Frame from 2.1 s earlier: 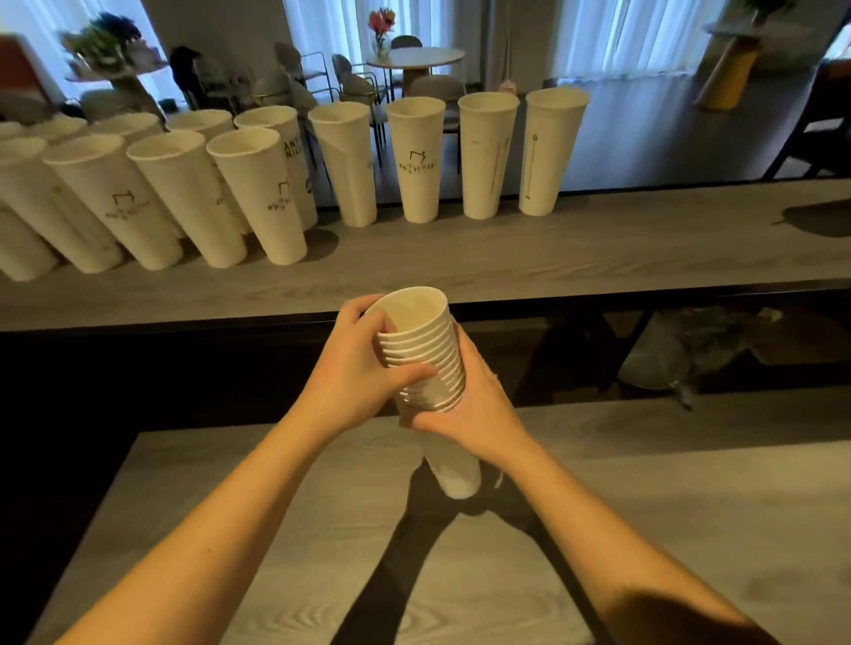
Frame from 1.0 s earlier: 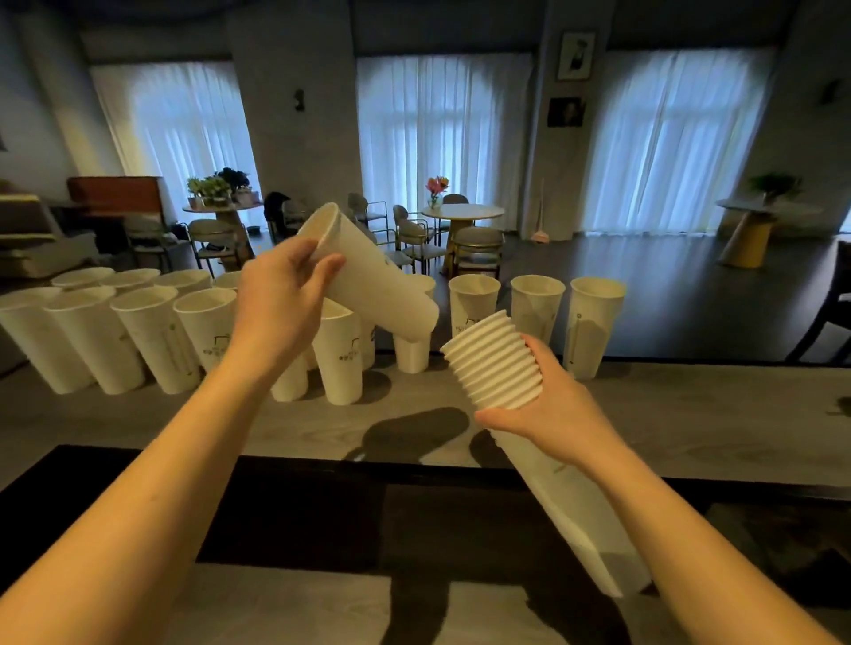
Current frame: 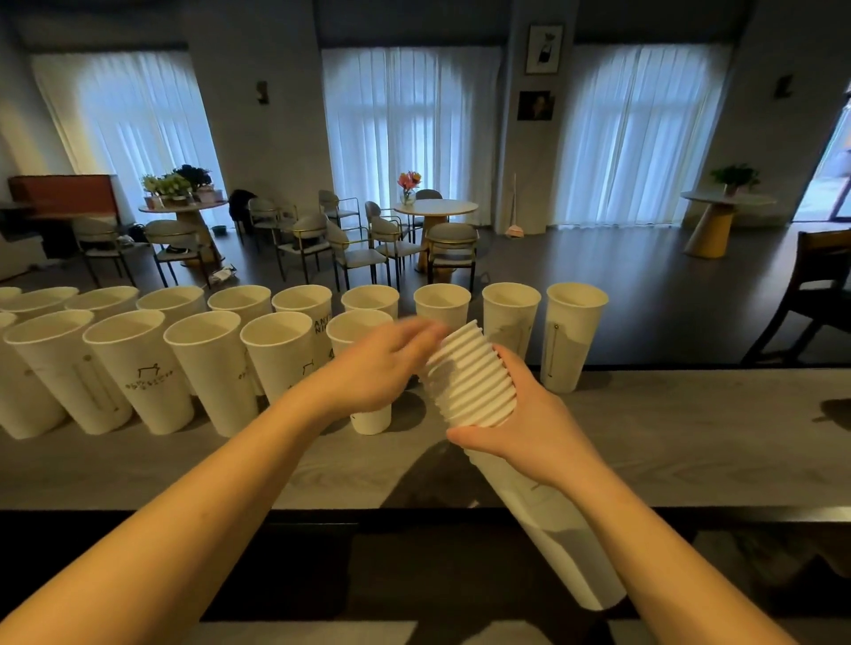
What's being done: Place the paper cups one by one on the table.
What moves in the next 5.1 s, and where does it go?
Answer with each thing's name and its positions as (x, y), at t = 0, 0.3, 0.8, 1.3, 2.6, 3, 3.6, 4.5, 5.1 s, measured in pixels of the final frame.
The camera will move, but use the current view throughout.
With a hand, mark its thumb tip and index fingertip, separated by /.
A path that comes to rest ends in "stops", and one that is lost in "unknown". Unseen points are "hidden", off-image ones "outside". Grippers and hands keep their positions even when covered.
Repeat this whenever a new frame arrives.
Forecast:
stack of white paper cups: (523, 459) (546, 473) (604, 497) (595, 478) (657, 510) (668, 496) (738, 527) (681, 538) (233, 540)
white paper cup: hidden hidden (464, 309) (442, 372) (434, 367) stops
white paper cup: hidden hidden hidden hidden hidden hidden (630, 323) (597, 356) (597, 356)
left hand: (446, 333)/(460, 348) (467, 371)/(479, 384) (453, 283)/(440, 277) (463, 358)/(461, 333) (540, 355)/(542, 335) (589, 327)/(577, 300) (634, 284)/(616, 281) (634, 374)/(630, 385) (184, 420)/(183, 450)
right hand: (446, 438)/(477, 339) (466, 460)/(493, 350) (518, 463)/(544, 366) (521, 442)/(549, 356) (575, 456)/(606, 376) (590, 442)/(626, 360) (646, 461)/(684, 382) (587, 467)/(625, 391) (156, 501)/(232, 386)

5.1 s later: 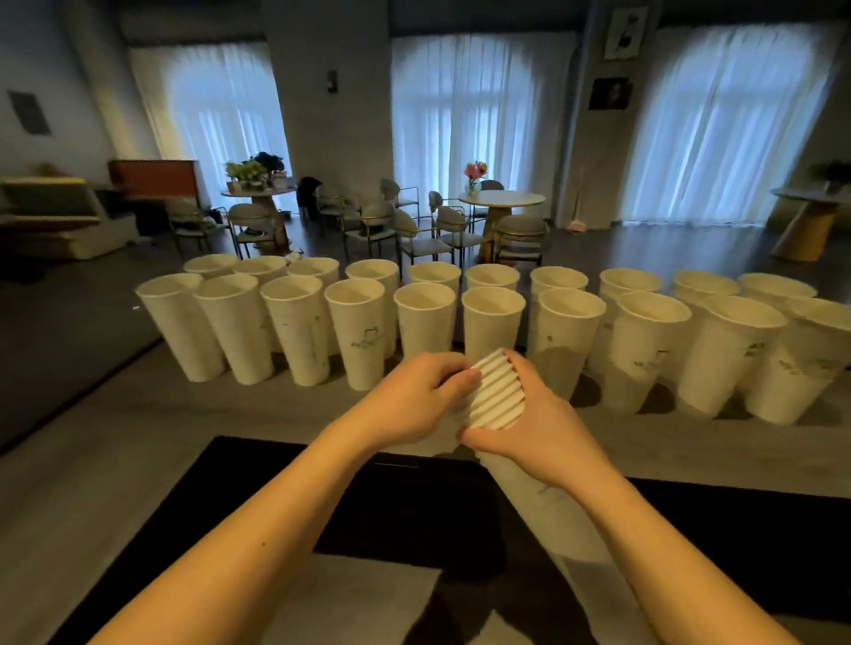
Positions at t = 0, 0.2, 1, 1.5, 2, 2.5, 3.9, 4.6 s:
stack of white paper cups: (539, 479) (403, 462) (266, 441) (279, 432) (275, 422) (318, 438) (346, 440) (374, 447)
white paper cup: hidden hidden (142, 327) (153, 360) (141, 359) stops
white paper cup: hidden hidden hidden hidden hidden (207, 311) (204, 359) (204, 359)
white paper cup: hidden hidden hidden hidden hidden hidden (263, 335) (267, 364)
left hand: (485, 371)/(484, 397) (351, 367)/(354, 389) (89, 299)/(93, 291) (157, 340)/(160, 315) (219, 349)/(234, 365) (179, 297)/(172, 280) (265, 318)/(266, 321) (280, 352)/(285, 340)
right hand: (462, 439)/(493, 347) (332, 434)/(361, 356) (181, 422)/(223, 341) (196, 408)/(250, 321) (201, 403)/(255, 306) (236, 408)/(289, 321) (263, 398)/(316, 353) (289, 397)/(356, 344)

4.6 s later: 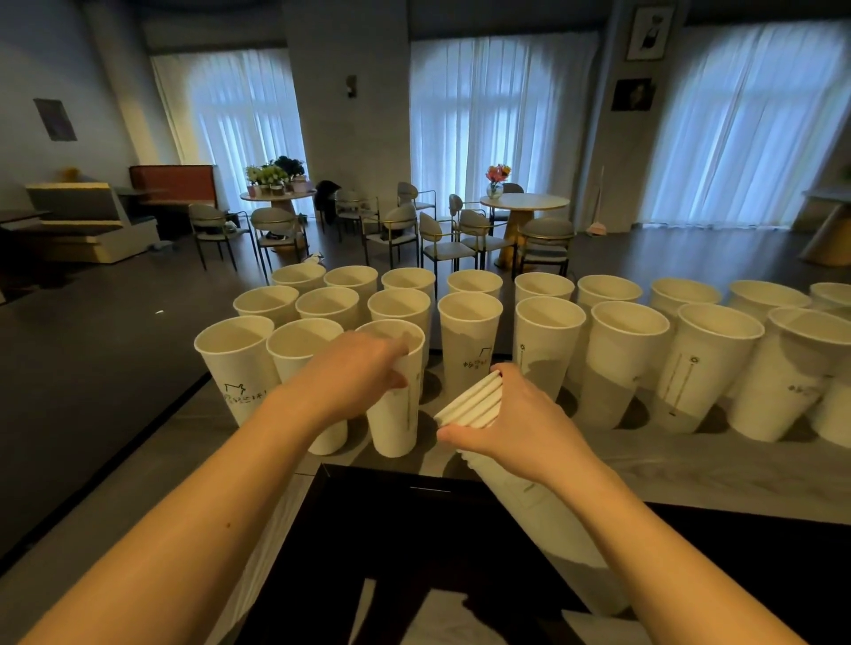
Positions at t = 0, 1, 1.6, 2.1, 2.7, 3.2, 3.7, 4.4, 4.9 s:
stack of white paper cups: (532, 489) (636, 482) (665, 489) (721, 483) (767, 500) (778, 497) (836, 512) outside outside
white paper cup: hidden (491, 344) (472, 399) (461, 391) stops
white paper cup: hidden hidden hidden hidden hidden hidden hidden (663, 414) (650, 396)
left hand: (407, 377)/(409, 363) (497, 327)/(476, 319) (518, 386)/(496, 359) (640, 390)/(668, 414) (596, 386)/(588, 374) (624, 361)/(614, 326) (755, 417)/(767, 417) (704, 402)/(689, 366) outside/(817, 364)
right hand: (435, 431)/(483, 367) (539, 433)/(556, 357) (567, 432)/(582, 352) (612, 439)/(613, 365) (675, 446)/(671, 366) (687, 442)/(678, 358) (721, 456)/(692, 367) (765, 445)/(757, 379) (738, 451)/(755, 379)

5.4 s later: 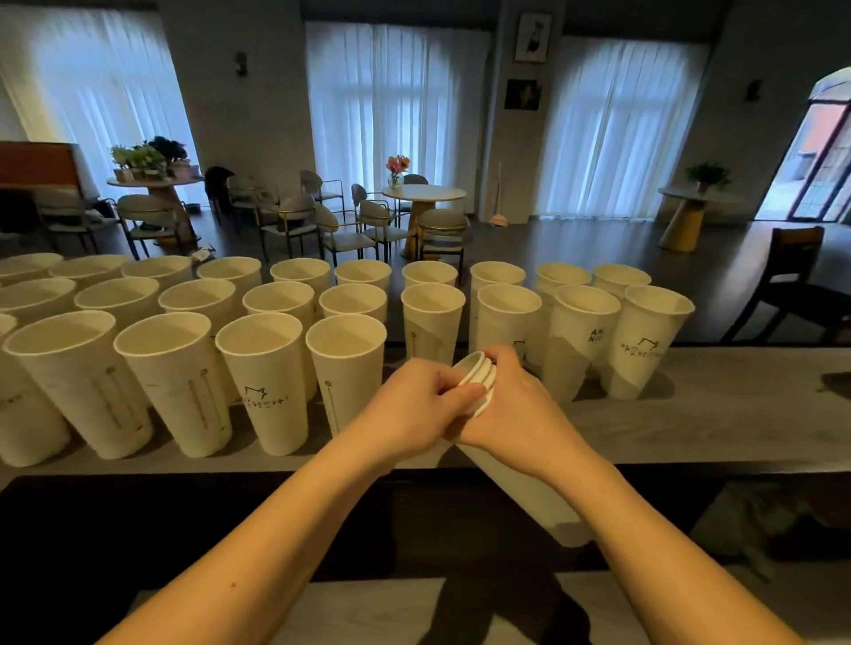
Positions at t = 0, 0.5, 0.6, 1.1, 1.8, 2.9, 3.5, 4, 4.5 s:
stack of white paper cups: (516, 459) (598, 466) (609, 466) (629, 465) (660, 455) (758, 457) (775, 439) (800, 450) (740, 380)
white paper cup: hidden (523, 373) (524, 373) (447, 389) (444, 372) stops
white paper cup: hidden hidden hidden hidden (664, 373) (745, 385) stops
white paper cup: hidden hidden hidden hidden hidden hidden (740, 356) (739, 308) (652, 384)
left hand: (484, 379)/(487, 406) (547, 391)/(542, 388) (530, 362)/(531, 360) (475, 372)/(461, 353) (602, 392)/(610, 389) (749, 370)/(719, 371) (739, 362)/(724, 359) (709, 281)/(694, 274) (652, 365)/(654, 347)
right hand: (427, 427)/(468, 351) (495, 438)/(521, 364) (510, 439)/(535, 372) (527, 411)/(564, 355) (559, 430)/(578, 354) (650, 404)/(674, 337) (668, 402)/(693, 333) (704, 385)/(759, 342) (692, 351)/(756, 308)

